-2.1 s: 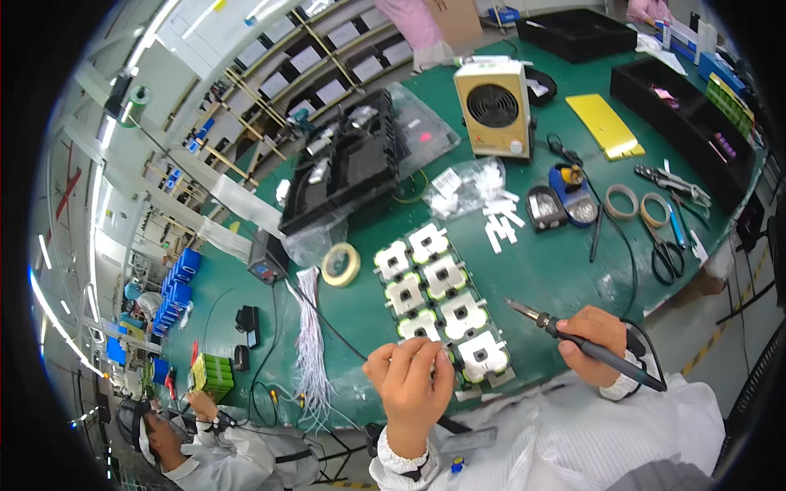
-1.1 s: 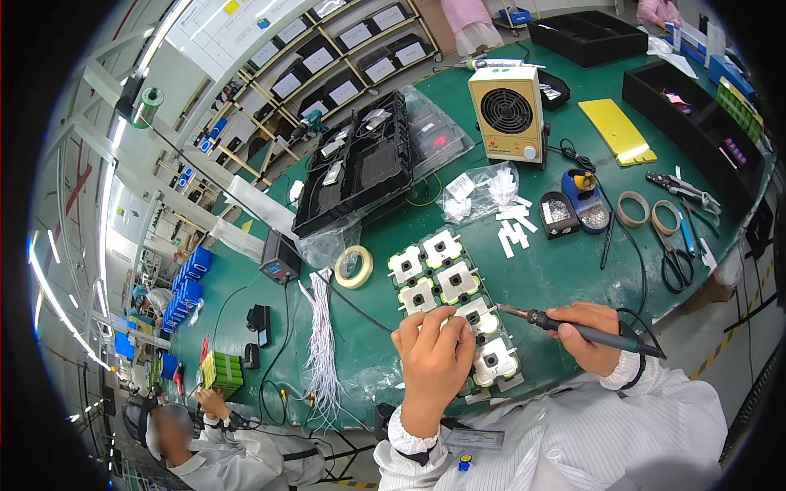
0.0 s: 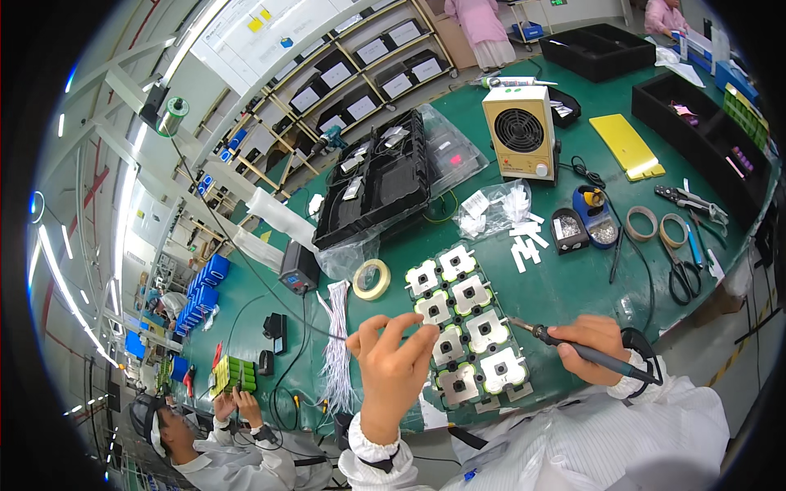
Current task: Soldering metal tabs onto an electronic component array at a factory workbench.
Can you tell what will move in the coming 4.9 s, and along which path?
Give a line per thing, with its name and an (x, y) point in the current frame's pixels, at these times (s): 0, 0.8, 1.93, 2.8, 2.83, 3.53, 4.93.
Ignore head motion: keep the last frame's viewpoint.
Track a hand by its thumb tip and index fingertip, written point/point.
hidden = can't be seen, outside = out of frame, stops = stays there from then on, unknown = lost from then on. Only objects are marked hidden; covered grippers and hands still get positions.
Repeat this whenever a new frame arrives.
dark gray soldering iron: (582, 351) (578, 291) (567, 296) (565, 299) (565, 300) (562, 279) (563, 285)
solder wire with black sleeve: (348, 340) (384, 290) (392, 283) (389, 278) (389, 278) (378, 274) (379, 273)
left hand: (432, 338)/(431, 334) (452, 297)/(449, 294) (459, 294)/(456, 290) (454, 287)/(453, 283) (454, 287)/(453, 283) (444, 275)/(444, 271) (438, 277)/(439, 273)
right hand: (561, 348)/(556, 332) (556, 277)/(546, 271) (548, 287)/(539, 286) (542, 290)/(536, 286) (542, 290)/(536, 286) (545, 274)/(538, 266) (546, 277)/(540, 275)

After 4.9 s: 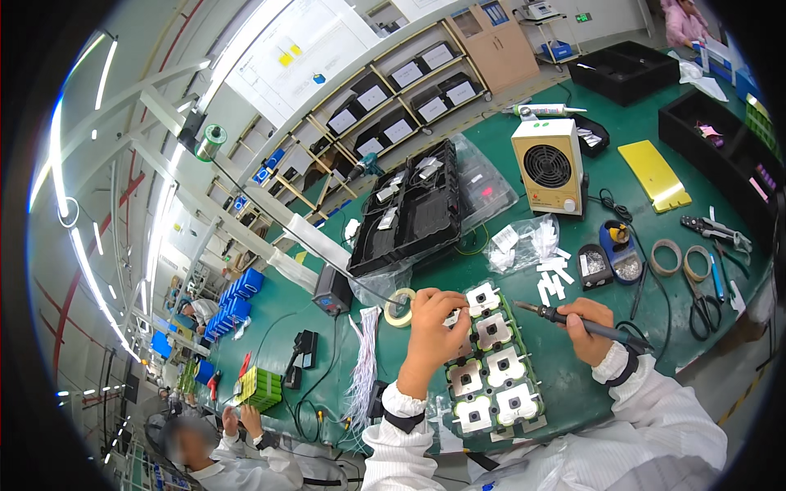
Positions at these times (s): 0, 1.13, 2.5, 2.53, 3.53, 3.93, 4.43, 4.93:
dark gray soldering iron: (582, 324) (585, 340) (606, 308) (606, 307) (617, 298) (594, 305) (566, 309) (566, 307)
solder wire with black sleeve: (408, 306) (431, 306) (420, 398) (422, 398) (413, 398) (378, 345) (418, 290) (425, 288)
left hand: (464, 312)/(465, 309) (485, 325)/(483, 321) (444, 401)/(438, 398) (445, 400)/(438, 398) (428, 407)/(424, 403) (430, 344)/(429, 339) (471, 296)/(470, 292) (476, 295)/(475, 290)
right hand: (566, 317)/(561, 314) (565, 331)/(561, 329) (590, 303)/(588, 288) (590, 304)/(589, 289) (607, 297)/(607, 285) (572, 290)/(576, 287) (537, 295)/(541, 297) (538, 295)/(542, 297)

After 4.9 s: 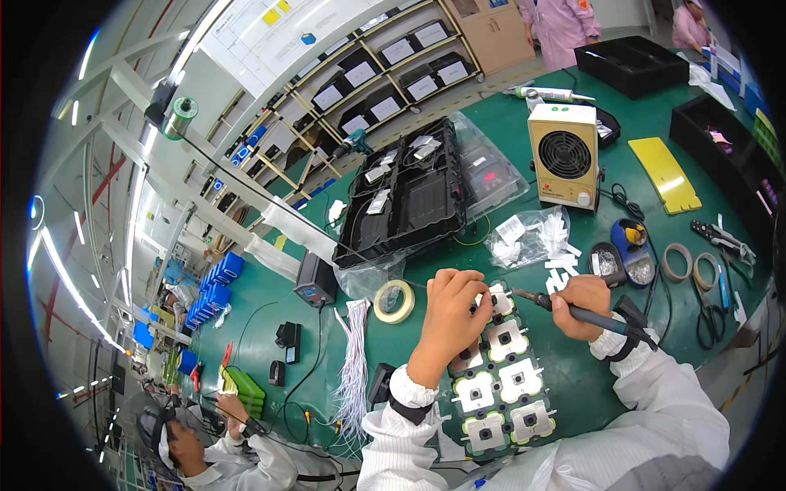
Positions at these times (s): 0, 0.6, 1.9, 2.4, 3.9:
dark gray soldering iron: (586, 315) (584, 315) (601, 294) (630, 315) (539, 269)
solder wire with black sleeve: (426, 287) (435, 284) (359, 397) (373, 404) (384, 391)
left hand: (485, 297)/(484, 292) (492, 296)/(491, 292) (396, 390)/(394, 385) (406, 397)/(405, 394) (411, 378)/(408, 379)
right hand: (556, 300)/(560, 303) (556, 301)/(559, 303) (572, 280)/(573, 279) (622, 296)/(624, 283) (534, 256)/(522, 261)

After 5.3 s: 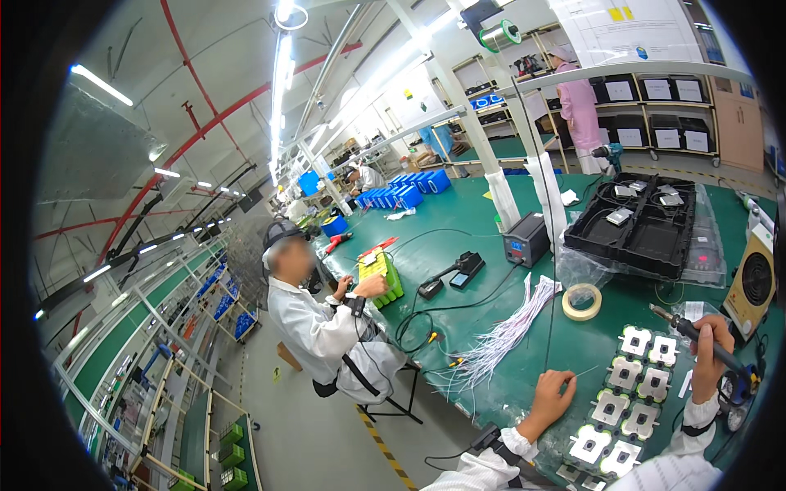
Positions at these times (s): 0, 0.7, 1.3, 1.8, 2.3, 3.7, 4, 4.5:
dark gray soldering iron: (704, 341) (701, 347) (677, 347) (673, 349) (672, 350) (679, 350) (679, 346) (687, 344)
solder wire with black sleeve: (545, 369) (535, 365) (548, 326) (555, 329) (555, 329) (562, 330) stops
left hand: (573, 380)/(572, 376) (567, 374)/(565, 372) (577, 342)/(578, 339) (586, 347)/(588, 344) (587, 348)/(589, 344) (600, 344)/(599, 340) (602, 344)/(602, 339) (595, 340)/(595, 334)
right hand: (706, 326)/(699, 331) (696, 331)/(692, 334) (664, 339)/(663, 342) (662, 339)/(661, 342) (661, 342)/(660, 344) (676, 340)/(675, 346) (682, 336)/(680, 344) (682, 336)/(680, 341)

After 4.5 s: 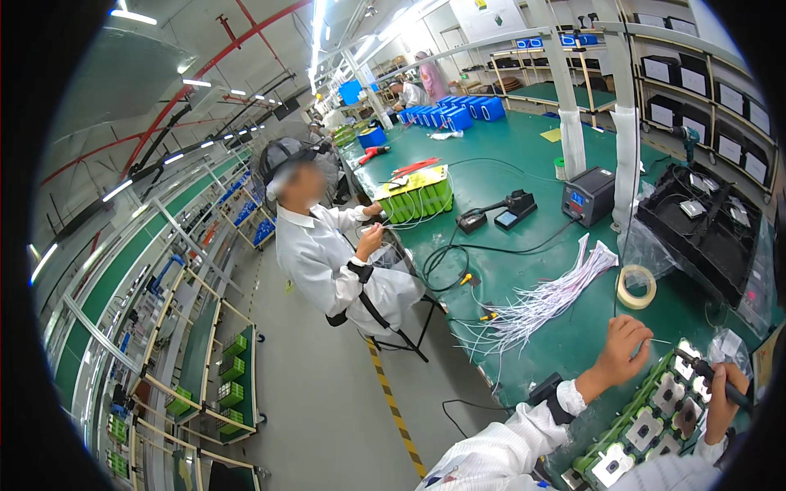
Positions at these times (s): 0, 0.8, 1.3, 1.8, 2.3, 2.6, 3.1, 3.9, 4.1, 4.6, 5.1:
dark gray soldering iron: (720, 383) (715, 379) (719, 382) (734, 399) (724, 395) (718, 393) (713, 393) (713, 391) (720, 392) (714, 412) (705, 418)
solder wire with black sleeve: (615, 315) (600, 316) (604, 309) (592, 311) (585, 313) (595, 318) (590, 320) (594, 321) (592, 320) (584, 329) (580, 339)
left hand: (645, 340)/(648, 334) (647, 334)/(650, 328) (637, 322)/(639, 316) (635, 328)/(638, 324) (615, 341)/(617, 339) (630, 344)/(632, 341) (628, 345)/(629, 342) (630, 346)/(633, 343) (630, 346)/(633, 342) (615, 364)/(616, 360) (611, 375)/(612, 371)
right hand: (720, 372)/(715, 376) (721, 371)/(717, 376) (723, 372)/(720, 373) (731, 380)/(729, 378) (723, 377)/(720, 374) (715, 384)/(713, 379) (709, 382)/(706, 377) (711, 381)/(708, 377) (717, 382)/(713, 378) (714, 400)/(708, 399) (700, 407)/(696, 407)

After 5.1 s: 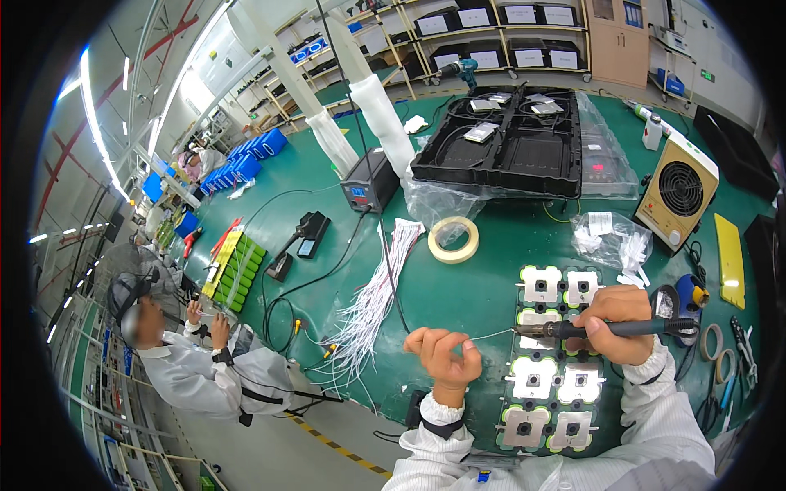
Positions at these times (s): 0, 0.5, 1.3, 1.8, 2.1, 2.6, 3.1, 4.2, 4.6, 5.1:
dark gray soldering iron: (605, 329) (601, 328) (605, 322) (608, 332) (605, 332) (615, 359) (604, 369) stops
solder wire with black sleeve: (409, 331) (414, 330) (414, 328) (415, 328) (418, 327) (388, 368) (402, 377) (407, 372) (408, 372) (413, 367)
left hand: (468, 342)/(464, 340) (473, 340)/(471, 336) (476, 333)/(474, 329) (473, 340)/(471, 338) (474, 338)/(471, 335) (444, 377)/(441, 375) (463, 385)/(462, 386) (472, 380)/(469, 381) stops
right hand: (589, 325)/(584, 325) (590, 324)/(586, 325) (598, 317)/(594, 318) (590, 328)/(584, 325) (588, 327)/(584, 325) (600, 353)/(593, 353) (581, 370)/(577, 368) stops

